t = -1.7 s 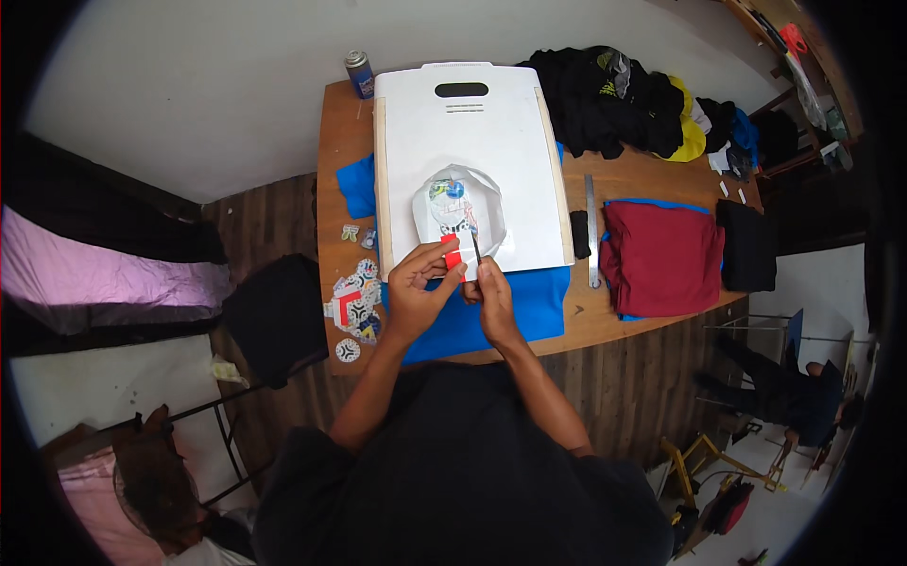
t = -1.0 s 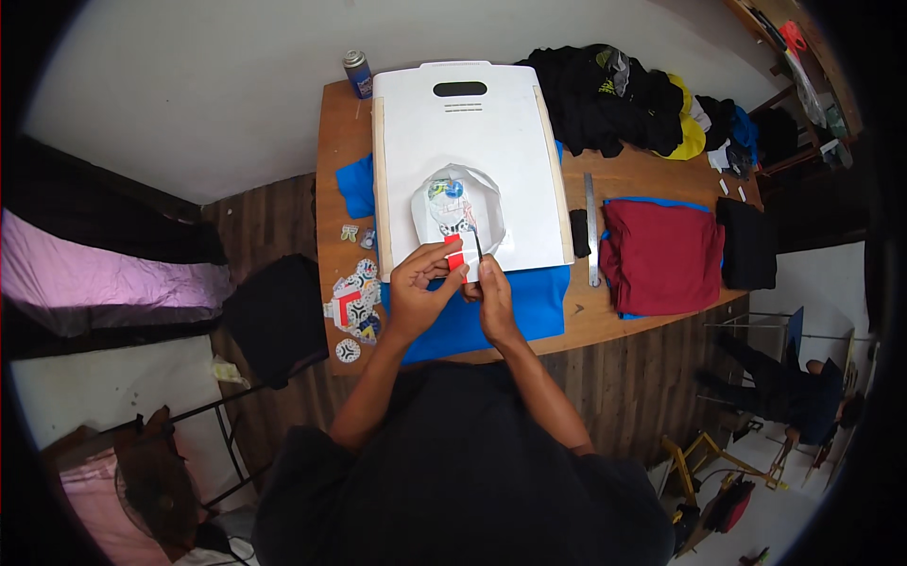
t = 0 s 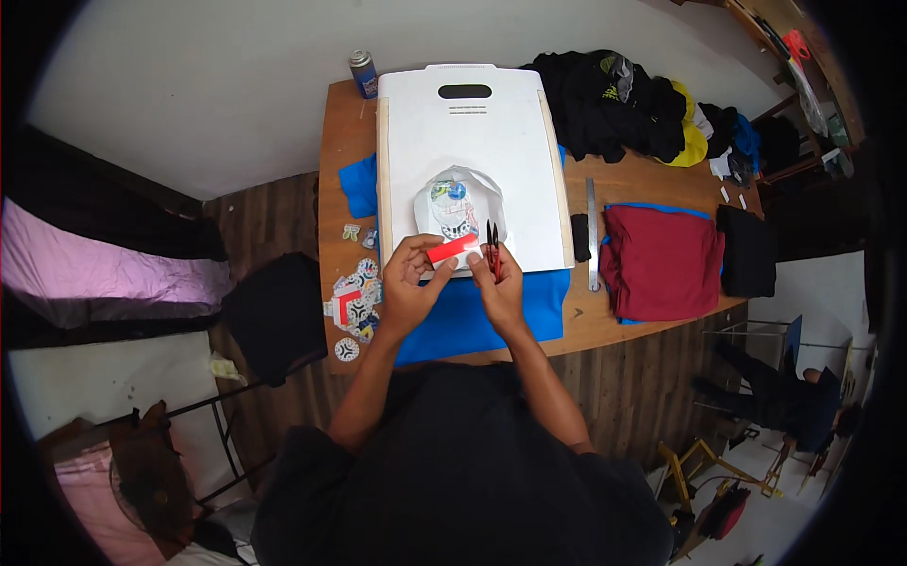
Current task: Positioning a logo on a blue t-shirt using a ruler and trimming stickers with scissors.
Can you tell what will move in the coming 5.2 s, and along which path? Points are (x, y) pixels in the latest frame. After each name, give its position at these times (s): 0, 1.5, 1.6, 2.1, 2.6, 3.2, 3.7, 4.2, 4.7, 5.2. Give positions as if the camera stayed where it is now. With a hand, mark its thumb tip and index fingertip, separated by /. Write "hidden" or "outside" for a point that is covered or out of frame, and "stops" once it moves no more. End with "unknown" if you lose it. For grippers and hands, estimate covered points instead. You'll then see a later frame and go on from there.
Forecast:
red and white flag sticker: (453, 253) (463, 255) (464, 255) (465, 255) (470, 254) (473, 256) (479, 253) (483, 240) (464, 242) (458, 242)
small red-handled scissors: (493, 249) (499, 254) (499, 254) (502, 253) (504, 253) (507, 255) (511, 254) (520, 245) (498, 240) (487, 256)
left hand: (446, 257)/(435, 235) (435, 250)/(427, 219) (435, 250)/(428, 219) (436, 248)/(432, 223) (442, 248)/(427, 211) (448, 255)/(426, 209) (433, 239)/(416, 212) (430, 233)/(427, 216) (460, 245)/(460, 230) (451, 245)/(451, 226)
right hand: (463, 251)/(467, 253) (474, 251)/(476, 260) (473, 252)/(475, 260) (477, 250)/(478, 258) (480, 249)/(482, 259) (482, 251)/(484, 260) (487, 252)/(489, 259) (493, 240)/(491, 248) (483, 246)/(476, 249) (491, 259)/(467, 268)

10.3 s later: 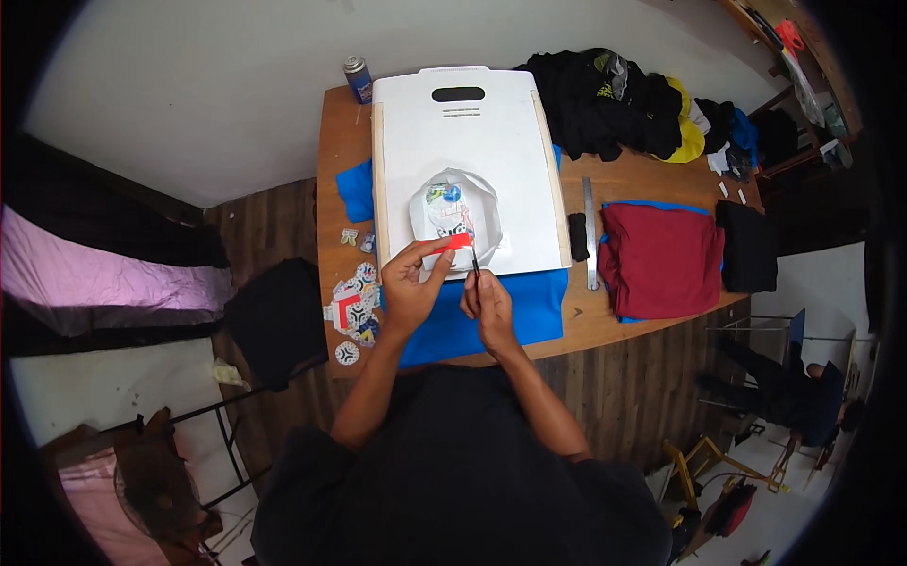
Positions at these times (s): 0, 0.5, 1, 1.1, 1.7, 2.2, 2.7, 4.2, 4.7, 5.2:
small red-handled scissors: (475, 260) (477, 260) (477, 261) (477, 261) (479, 260) (480, 257) (494, 250) (490, 265) (498, 247) (484, 250)
right hand: (478, 272)/(459, 285) (479, 272)/(460, 285) (479, 273)/(461, 286) (481, 271)/(462, 285) (482, 269)/(462, 282) (482, 264)/(462, 278) (489, 252)/(472, 262) (493, 269)/(473, 283) (502, 249)/(481, 268) (490, 252)/(476, 277)

